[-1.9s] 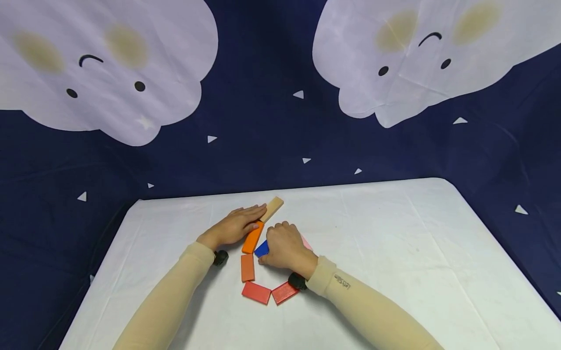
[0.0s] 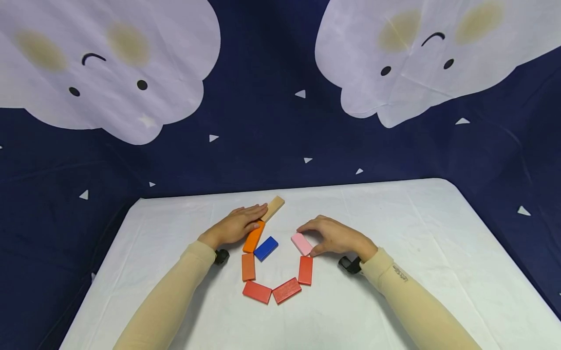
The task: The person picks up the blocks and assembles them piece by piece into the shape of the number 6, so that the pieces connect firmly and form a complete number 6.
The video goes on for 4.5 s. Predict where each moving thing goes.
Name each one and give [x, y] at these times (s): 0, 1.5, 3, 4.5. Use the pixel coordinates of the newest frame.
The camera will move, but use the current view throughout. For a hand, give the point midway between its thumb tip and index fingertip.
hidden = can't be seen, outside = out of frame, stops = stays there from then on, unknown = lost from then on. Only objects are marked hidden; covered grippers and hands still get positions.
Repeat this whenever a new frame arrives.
pink block: [302, 244] [290, 243] stops
right hand: [305, 244] [295, 241] [307, 269] [299, 274]

